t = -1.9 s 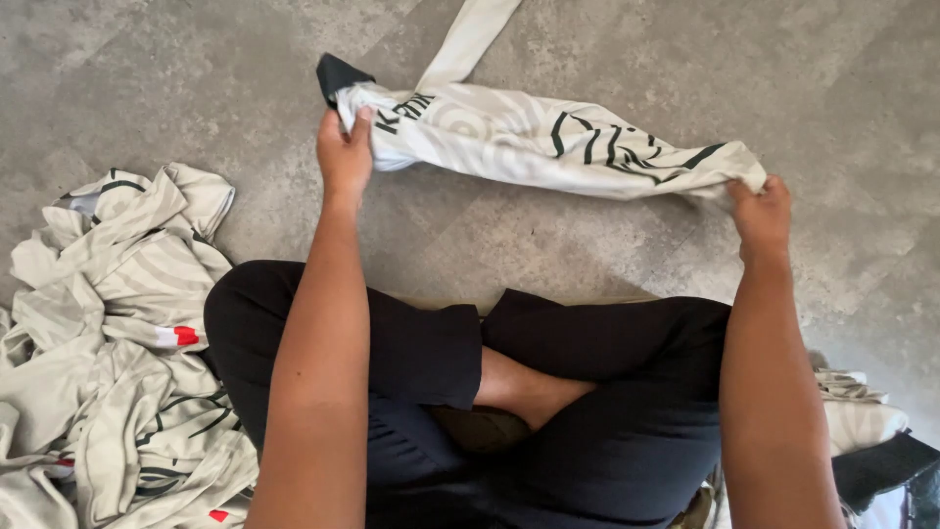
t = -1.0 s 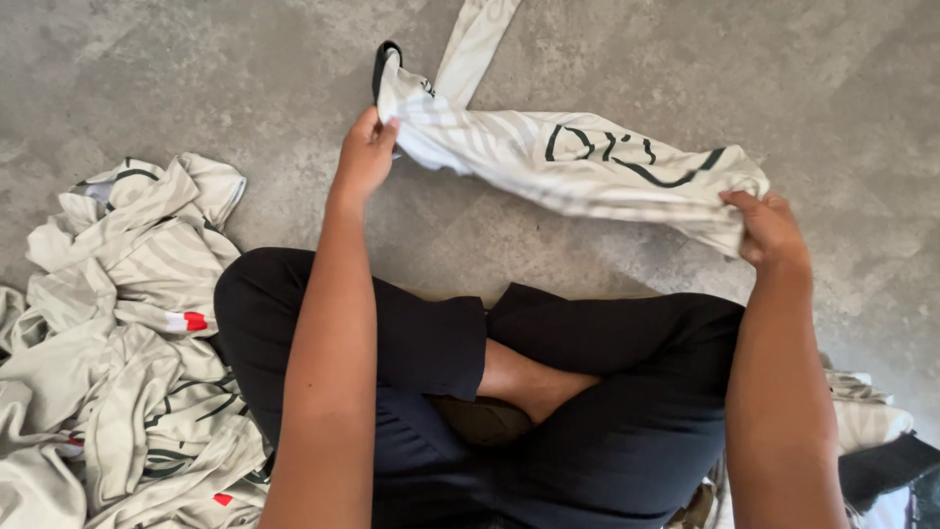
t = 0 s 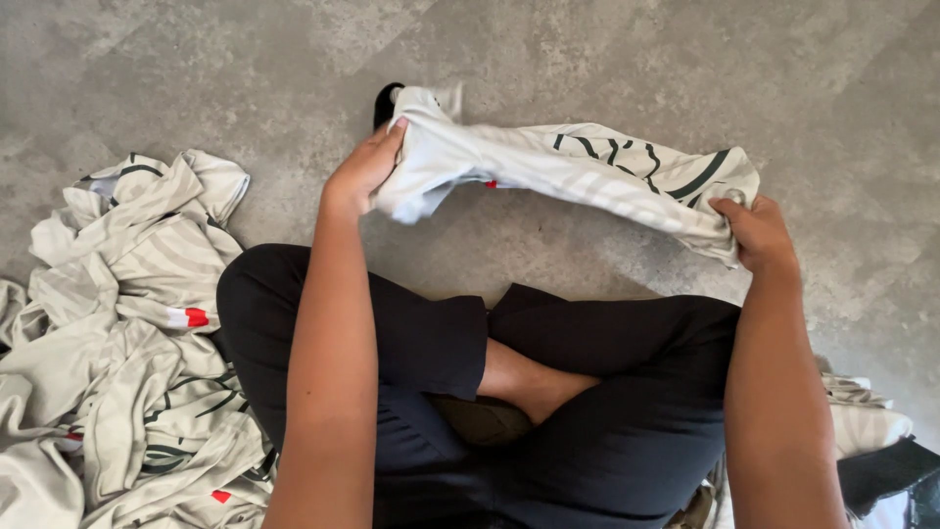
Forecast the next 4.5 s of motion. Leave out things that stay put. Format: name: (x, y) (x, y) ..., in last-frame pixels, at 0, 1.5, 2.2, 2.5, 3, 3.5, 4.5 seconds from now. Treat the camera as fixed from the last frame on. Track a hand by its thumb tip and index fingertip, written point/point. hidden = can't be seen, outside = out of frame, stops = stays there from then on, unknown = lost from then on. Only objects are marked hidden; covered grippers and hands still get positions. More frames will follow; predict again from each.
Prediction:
white printed long-sleeve shirt with dark collar: (566, 168) (562, 196) (566, 211) (569, 223) (564, 219) (553, 155) (568, 174)
left hand: (403, 118)/(404, 119) (415, 221)/(398, 197) (428, 228)/(416, 231) (426, 164)/(402, 227) (427, 175)/(403, 158) (391, 96)/(391, 77) (479, 167)/(448, 177)
right hand: (711, 201)/(710, 195) (692, 218)/(716, 228) (704, 240)/(709, 249) (671, 236)/(714, 249) (670, 188)/(674, 168) (706, 125)/(718, 121) (668, 147)/(664, 146)

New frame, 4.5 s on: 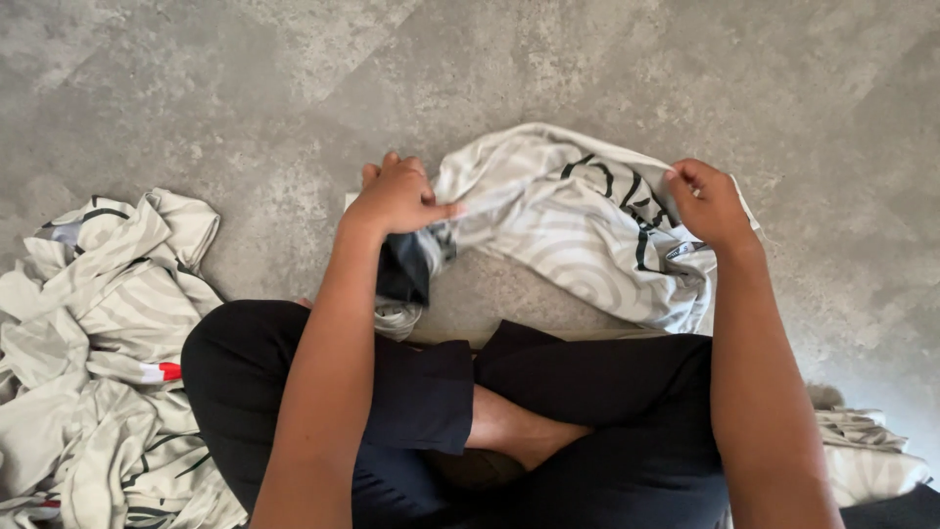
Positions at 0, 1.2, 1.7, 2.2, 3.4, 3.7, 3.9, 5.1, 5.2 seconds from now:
white printed long-sleeve shirt with dark collar: (558, 213) (528, 208) (543, 201) (549, 208) (534, 167) (536, 167) (545, 148) (547, 136) (547, 136)
left hand: (459, 212)/(427, 221) (383, 127)/(375, 126) (451, 135)/(444, 119) (486, 98)/(479, 79) (424, 67)/(416, 36) (423, 74)/(423, 65) (429, 57)/(430, 51) (464, 93)/(426, 51) (458, 98)/(417, 56)
right hand: (669, 178)/(664, 176) outside (657, 144)/(657, 134) (724, 165)/(728, 166) (727, 88)/(706, 62) (675, 105)/(683, 99) (697, 75)/(718, 64) (654, 103)/(676, 76) (644, 119)/(673, 90)

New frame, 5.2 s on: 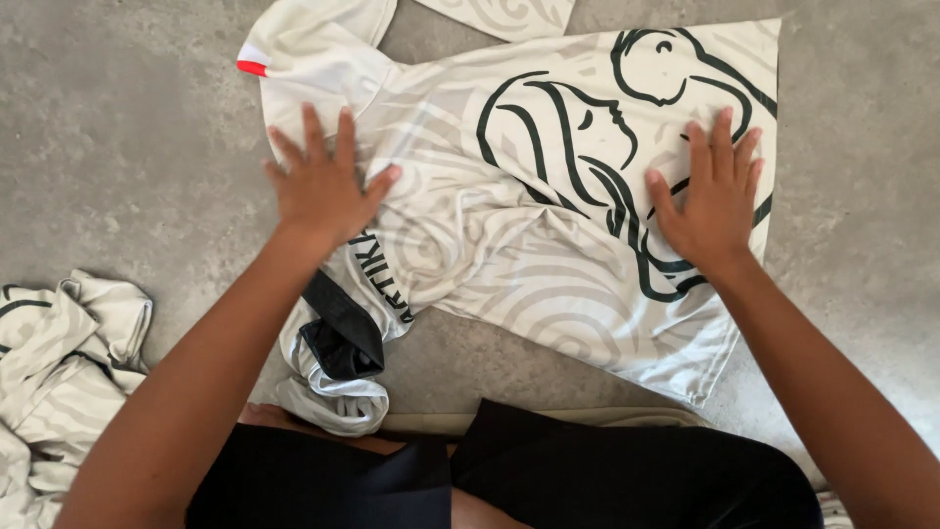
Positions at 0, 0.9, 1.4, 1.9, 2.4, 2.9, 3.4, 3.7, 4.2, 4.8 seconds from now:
white printed long-sleeve shirt with dark collar: (521, 203) (523, 165) (524, 160) (509, 181) (504, 226) (499, 227) (489, 210) (476, 256) (476, 303) (487, 280)
left hand: (399, 166)/(343, 106) (395, 233)/(368, 153) (388, 334)/(345, 311) (327, 362)/(321, 342) (327, 386)/(293, 350) (339, 315)/(330, 301) (259, 262)/(266, 262) (241, 253)/(253, 256) (212, 288)/(244, 282) (264, 296)/(259, 284)
right hand: (652, 174)/(693, 126) (626, 228)/(666, 170) (652, 265)/(664, 238) (649, 325)/(657, 287) (652, 339)/(661, 321) (467, 415)/(476, 387) (308, 362)/(319, 361) (354, 436)/(346, 441) (399, 521)/(398, 519) outside/(383, 509)

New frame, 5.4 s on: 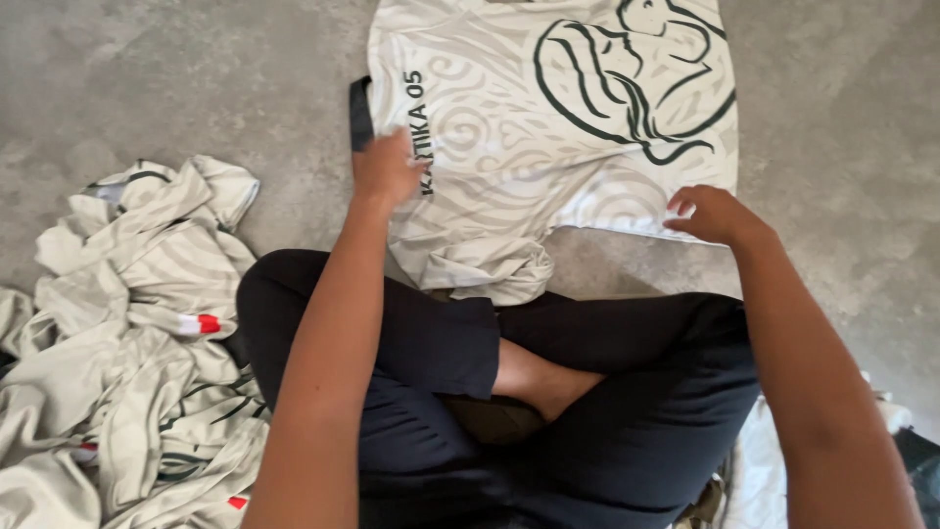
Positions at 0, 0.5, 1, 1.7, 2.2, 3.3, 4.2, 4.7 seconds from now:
white printed long-sleeve shirt with dark collar: (555, 118) (556, 125) (552, 140) (559, 124) stops
left hand: (421, 165)/(408, 146) (475, 267)/(483, 256) (484, 269)/(491, 257) (469, 194)/(455, 199) (464, 228)/(450, 224) (417, 220)/(404, 208) (418, 207)/(403, 201) (427, 201)/(413, 197)
right hand: (668, 229)/(671, 211) (666, 248)/(684, 240) (674, 271)/(687, 261) (680, 234)/(690, 235) (682, 232)/(687, 232) (690, 221)/(703, 216) (757, 199)/(760, 202) (719, 243)/(720, 240)

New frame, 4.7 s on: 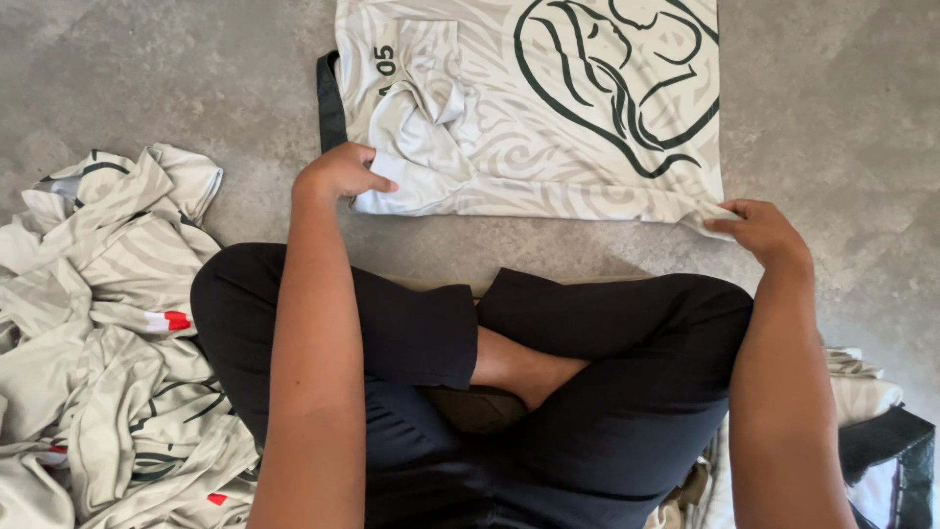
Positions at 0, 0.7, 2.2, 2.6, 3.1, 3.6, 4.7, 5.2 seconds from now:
white printed long-sleeve shirt with dark collar: (532, 100) (534, 101) (531, 115) (532, 114) (535, 111) (532, 109) (509, 97) (531, 108)
left hand: (396, 188)/(383, 185) (383, 137)/(363, 118) (378, 169)/(340, 156) (427, 151)/(409, 150) (458, 203)/(463, 184) (407, 150)/(393, 144) (394, 157)/(385, 160) (380, 166)/(367, 146)
right hand: (706, 224)/(708, 220) (743, 167)/(751, 170) (732, 191)/(710, 185) (720, 184)/(724, 166) (682, 186)/(686, 186) (541, 128)/(550, 131) (532, 27)/(536, 24) (648, 108)/(682, 87)

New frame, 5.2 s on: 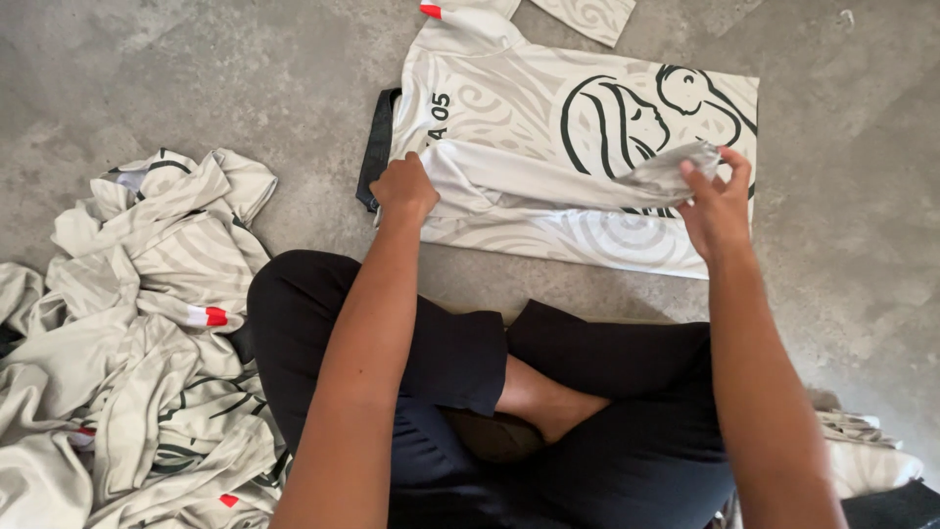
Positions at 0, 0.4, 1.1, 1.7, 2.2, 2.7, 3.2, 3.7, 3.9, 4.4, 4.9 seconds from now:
left hand: (425, 191)/(414, 172) (447, 179)/(426, 156) (422, 168)/(417, 170) (438, 193)/(431, 151) (465, 192)/(462, 189) (470, 200)/(467, 195) (472, 191)/(462, 186) (407, 207)/(414, 213) (404, 207)/(418, 203) (465, 191)/(453, 187) (484, 192)/(483, 192)
right hand: (687, 165)/(721, 149) (674, 209)/(684, 211) (762, 192)/(770, 191) (724, 202)/(736, 216) (699, 230)/(714, 234) (745, 203)/(758, 198) (718, 250)/(739, 244) (722, 248)/(741, 242) (725, 250)/(744, 243) (729, 251)/(741, 252) (736, 236)/(740, 232)

